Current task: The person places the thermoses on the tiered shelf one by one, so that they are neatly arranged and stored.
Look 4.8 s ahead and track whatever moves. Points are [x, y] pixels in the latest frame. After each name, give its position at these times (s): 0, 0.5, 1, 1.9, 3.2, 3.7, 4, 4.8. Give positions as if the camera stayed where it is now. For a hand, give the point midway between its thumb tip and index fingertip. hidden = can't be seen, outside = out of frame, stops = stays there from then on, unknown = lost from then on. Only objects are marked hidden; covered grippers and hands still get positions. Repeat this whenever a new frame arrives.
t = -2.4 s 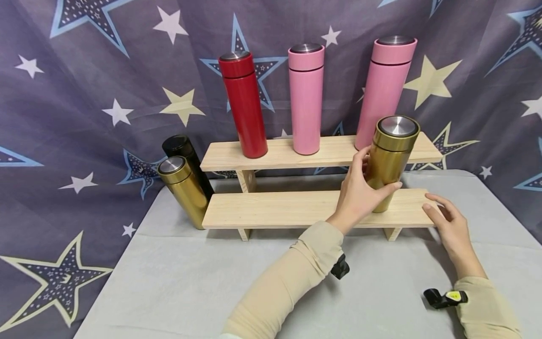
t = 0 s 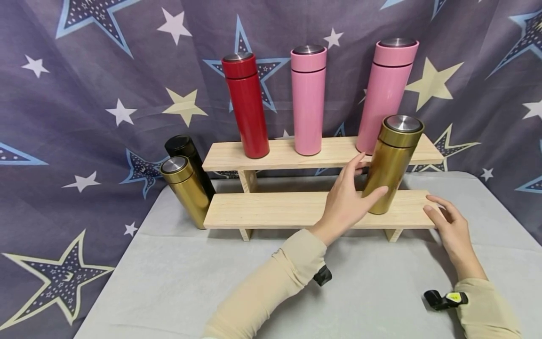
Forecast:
left hand: [368, 169] [358, 182] [336, 195] [261, 207] [183, 206] [175, 198] [174, 195] [180, 189]

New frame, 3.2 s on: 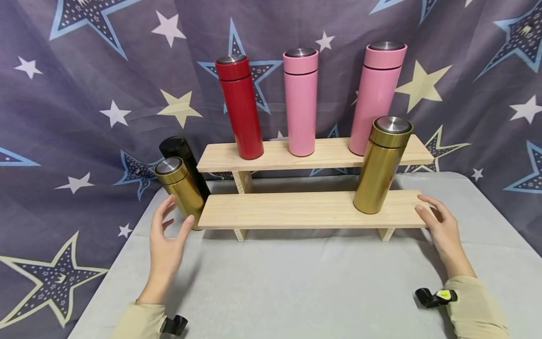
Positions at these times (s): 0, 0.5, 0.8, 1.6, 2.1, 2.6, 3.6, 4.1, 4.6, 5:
gold thermos: [182, 192] [182, 192] [182, 192] [182, 191] [182, 191] [182, 190] [177, 190] [167, 187] [163, 185] [161, 184]
left hand: [177, 206] [169, 199] [169, 196] [175, 190] [179, 191] [179, 191] [175, 189] [165, 188] [162, 185] [161, 185]

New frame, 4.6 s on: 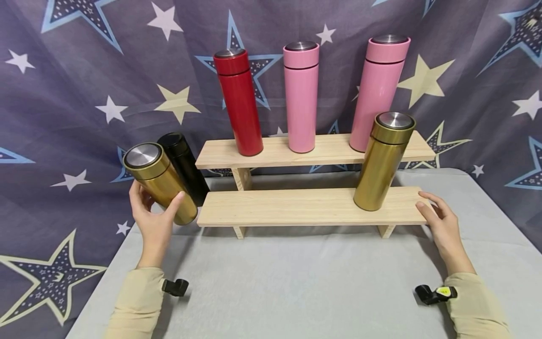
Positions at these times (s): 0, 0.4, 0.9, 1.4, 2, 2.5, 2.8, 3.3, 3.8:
gold thermos: [161, 183] [159, 182] [161, 180] [173, 177] [212, 176] [231, 177] [239, 176] [255, 176] [269, 176]
left hand: [160, 183] [159, 183] [160, 180] [174, 179] [208, 180] [227, 180] [235, 179] [250, 178] [266, 177]

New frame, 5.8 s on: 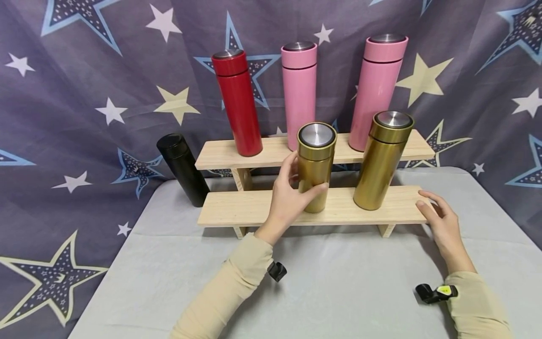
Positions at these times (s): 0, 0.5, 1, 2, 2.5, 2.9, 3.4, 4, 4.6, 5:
left hand: [308, 167] [307, 164] [307, 162] [291, 168] [265, 176] [239, 178] [210, 183] [185, 185] [175, 184] [174, 180]

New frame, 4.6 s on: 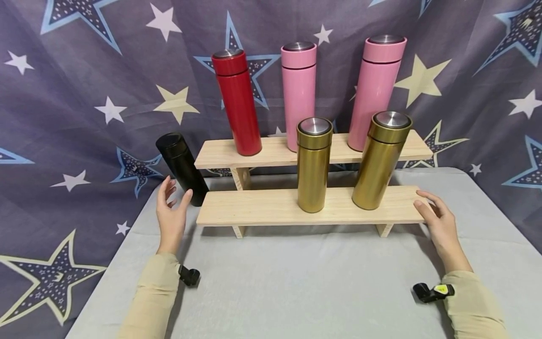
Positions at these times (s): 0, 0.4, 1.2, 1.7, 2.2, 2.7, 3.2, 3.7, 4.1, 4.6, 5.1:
black thermos: [181, 168] [181, 168] [181, 168] [181, 168] [180, 169] [171, 168] [158, 166] [156, 163] [160, 160] [181, 161] [210, 163]
left hand: [175, 183] [174, 179] [180, 171] [181, 171] [179, 172] [172, 171] [161, 170] [161, 169] [166, 168] [188, 171] [212, 175]

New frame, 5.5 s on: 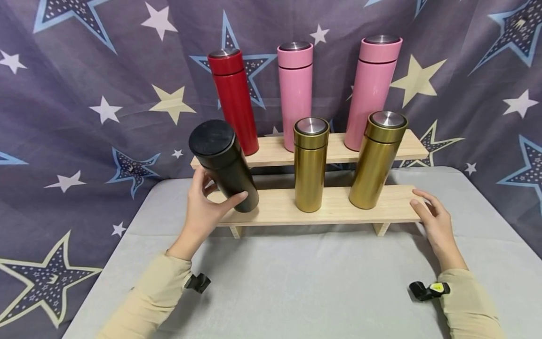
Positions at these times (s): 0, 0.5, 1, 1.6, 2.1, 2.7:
black thermos: [225, 165] [238, 168] [244, 168] stops
left hand: [227, 177] [238, 179] [243, 178] [239, 172] [238, 170] [233, 173]

